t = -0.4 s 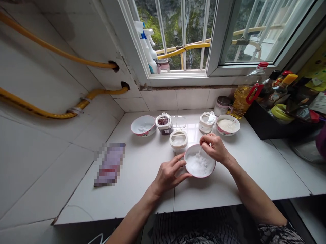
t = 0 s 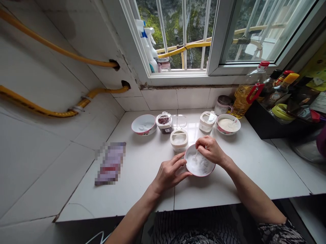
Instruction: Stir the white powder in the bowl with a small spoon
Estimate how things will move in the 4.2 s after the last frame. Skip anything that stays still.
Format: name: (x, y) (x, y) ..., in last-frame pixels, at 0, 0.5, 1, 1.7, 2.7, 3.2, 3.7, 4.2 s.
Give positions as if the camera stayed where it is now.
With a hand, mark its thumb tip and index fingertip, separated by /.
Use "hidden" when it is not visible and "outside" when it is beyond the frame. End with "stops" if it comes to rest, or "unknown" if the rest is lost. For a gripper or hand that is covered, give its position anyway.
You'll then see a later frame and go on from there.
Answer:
small white plastic spoon: (196, 155) (199, 150) (197, 142) (199, 148) (197, 148) (187, 136) (196, 150) (196, 150)
right hand: (201, 146)/(198, 151) (205, 141)/(202, 144) (205, 136)/(203, 137) (207, 139)/(203, 142) (203, 139)/(201, 141) (199, 139)/(192, 139) (203, 143)/(199, 147) (203, 143)/(200, 145)

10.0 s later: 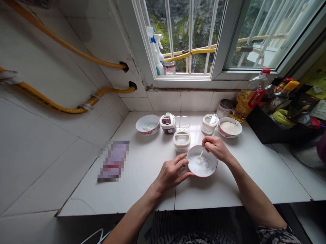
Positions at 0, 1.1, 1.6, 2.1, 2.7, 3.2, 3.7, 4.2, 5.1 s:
small white plastic spoon: (201, 154) (188, 138) (199, 152) (197, 154) (199, 149) (188, 137) (197, 150) (195, 154) (197, 154)
right hand: (206, 145)/(204, 148) (198, 140)/(193, 142) (205, 144)/(203, 149) (203, 149)/(199, 153) (206, 140)/(204, 142) (200, 141)/(193, 143) (204, 145)/(199, 148) stops

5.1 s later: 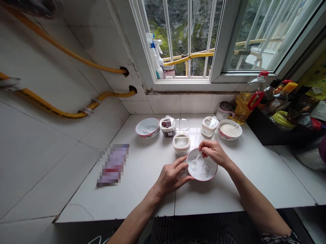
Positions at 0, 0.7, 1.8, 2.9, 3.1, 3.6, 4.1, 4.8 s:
small white plastic spoon: (197, 157) (192, 137) (200, 161) (200, 158) (199, 157) (201, 155) (200, 154) (187, 142)
right hand: (203, 150)/(200, 153) (203, 137)/(200, 137) (206, 152)/(202, 156) (205, 149)/(202, 153) (204, 151)/(201, 155) (206, 146)/(204, 148) (206, 146)/(203, 148) (197, 143)/(193, 144)

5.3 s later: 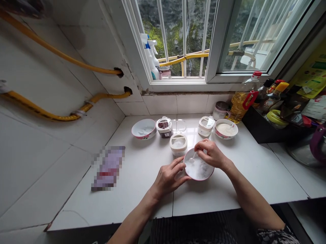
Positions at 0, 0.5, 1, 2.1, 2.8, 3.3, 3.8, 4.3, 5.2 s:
small white plastic spoon: (194, 156) (194, 157) (194, 156) (196, 156) (197, 152) (184, 142) (193, 153) (193, 158) (196, 155)
right hand: (200, 150)/(196, 154) (201, 151)/(196, 156) (200, 150)/(195, 154) (202, 149)/(199, 152) (204, 143)/(202, 144) (195, 144)/(190, 146) (200, 147)/(195, 151) (199, 151)/(194, 155) (202, 146)/(200, 149)

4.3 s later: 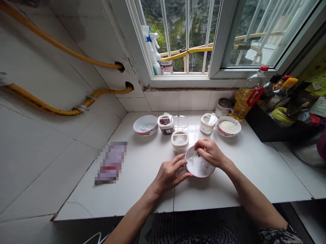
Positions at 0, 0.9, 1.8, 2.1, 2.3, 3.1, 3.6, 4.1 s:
small white plastic spoon: (194, 155) (197, 152) (195, 141) (187, 139) (194, 140) (199, 154) (199, 153) (199, 152)
right hand: (200, 148)/(196, 152) (204, 144)/(201, 146) (203, 136)/(202, 137) (197, 141)/(191, 143) (206, 138)/(202, 140) (205, 146)/(202, 149) stops

